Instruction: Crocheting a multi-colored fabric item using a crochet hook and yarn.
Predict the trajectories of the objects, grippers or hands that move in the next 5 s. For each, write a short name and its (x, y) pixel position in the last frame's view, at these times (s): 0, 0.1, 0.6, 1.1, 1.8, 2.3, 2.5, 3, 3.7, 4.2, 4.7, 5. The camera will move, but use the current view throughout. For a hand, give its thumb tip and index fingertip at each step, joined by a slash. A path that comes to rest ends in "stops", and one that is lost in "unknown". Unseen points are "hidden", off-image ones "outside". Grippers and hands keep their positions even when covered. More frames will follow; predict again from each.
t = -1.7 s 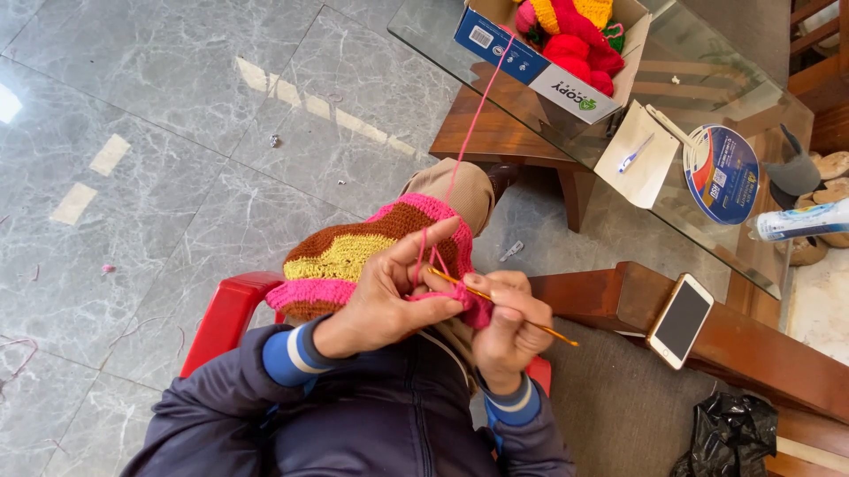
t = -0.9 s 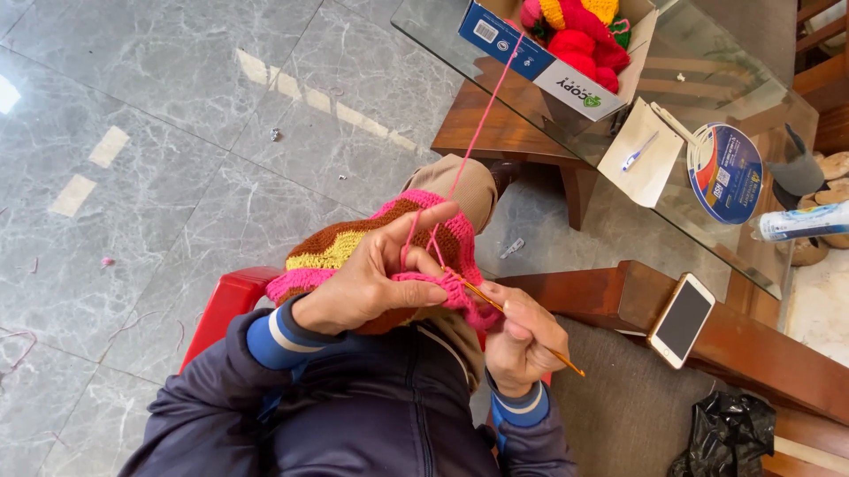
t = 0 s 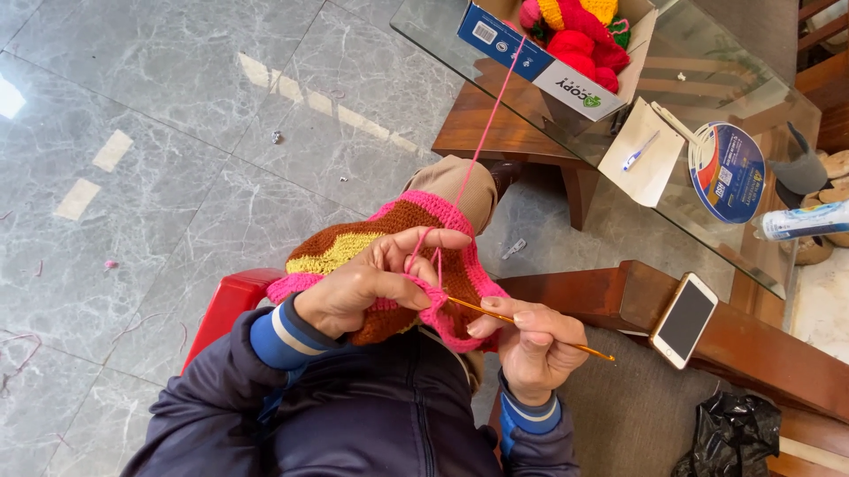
orange metal crochet hook: (528, 326) (527, 321) (529, 294) (520, 290) (514, 287) (516, 284) (515, 283) (514, 281) (527, 301) (530, 301) (495, 294) (526, 298)
left hand: (430, 304)/(465, 240) (431, 303)/(463, 244) (456, 310)/(457, 214) (458, 307)/(452, 206) (443, 287)/(452, 203) (445, 290)/(453, 209) (445, 291)/(454, 211) (442, 295)/(457, 213) (446, 319)/(475, 238) (449, 313)/(472, 241) (460, 301)/(446, 200) (448, 308)/(443, 189)
right hand: (539, 335)/(526, 319) (542, 330)/(526, 315) (551, 299)/(526, 292) (542, 293)/(519, 289) (534, 288)/(516, 282) (534, 279)/(521, 268) (535, 278)/(520, 268) (536, 279)/(528, 264) (549, 296)/(534, 288) (552, 294)/(539, 288) (514, 296)/(493, 289) (535, 294)/(514, 290)

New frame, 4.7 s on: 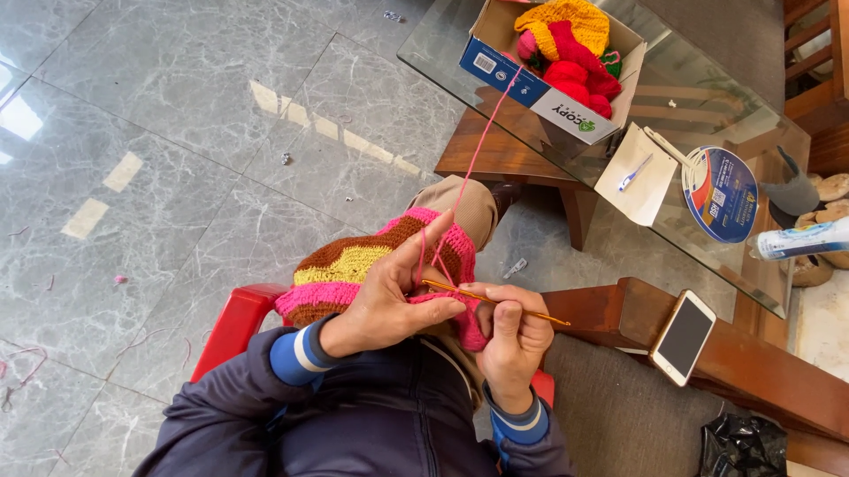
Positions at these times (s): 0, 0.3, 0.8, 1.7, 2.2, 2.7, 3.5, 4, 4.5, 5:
orange metal crochet hook: (496, 302) (526, 306) (512, 298) (473, 318) (530, 327) (470, 313) (501, 319) (510, 334) (537, 332) (522, 303)
pink yarn strand: (475, 159) (473, 161) (473, 158) (477, 161) (471, 146) (479, 161) (474, 153) (466, 150) (472, 152) (469, 143)
left hand: (463, 307)/(450, 212) (451, 314)/(447, 201) (447, 307)/(452, 218) (446, 295)/(444, 221) (440, 285)/(447, 226) (465, 311)/(447, 223) (459, 307)/(452, 222) (443, 308)/(451, 212) (439, 311)/(466, 244) (444, 297)/(444, 205)
right hand: (514, 303)/(494, 297) (535, 302)/(515, 298) (535, 301)/(509, 297) (473, 331)/(470, 315) (543, 330)/(529, 320) (452, 319)/(460, 305) (503, 319)/(492, 305) (518, 347)/(512, 329) (556, 338)/(538, 327) (534, 302)/(515, 299)

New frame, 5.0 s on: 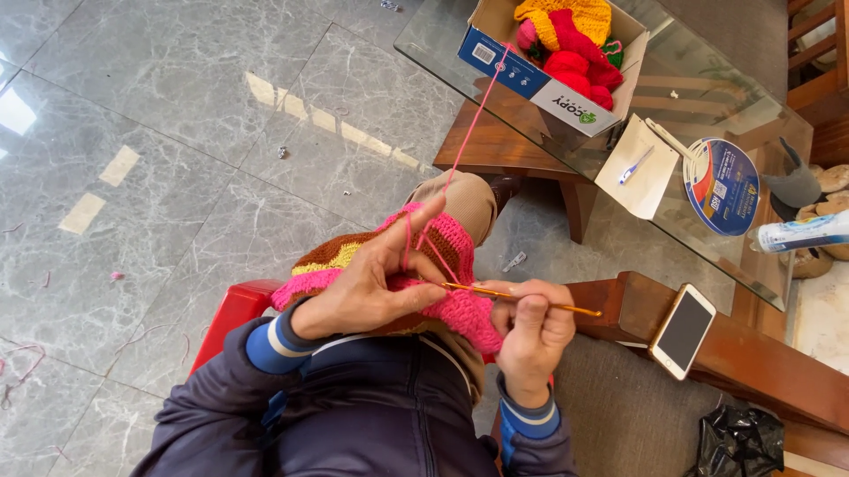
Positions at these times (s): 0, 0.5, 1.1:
pink yarn strand: (467, 136) (449, 134) (466, 143)
left hand: (442, 294)/(442, 200) (416, 262)/(392, 283) (450, 313)/(443, 194)

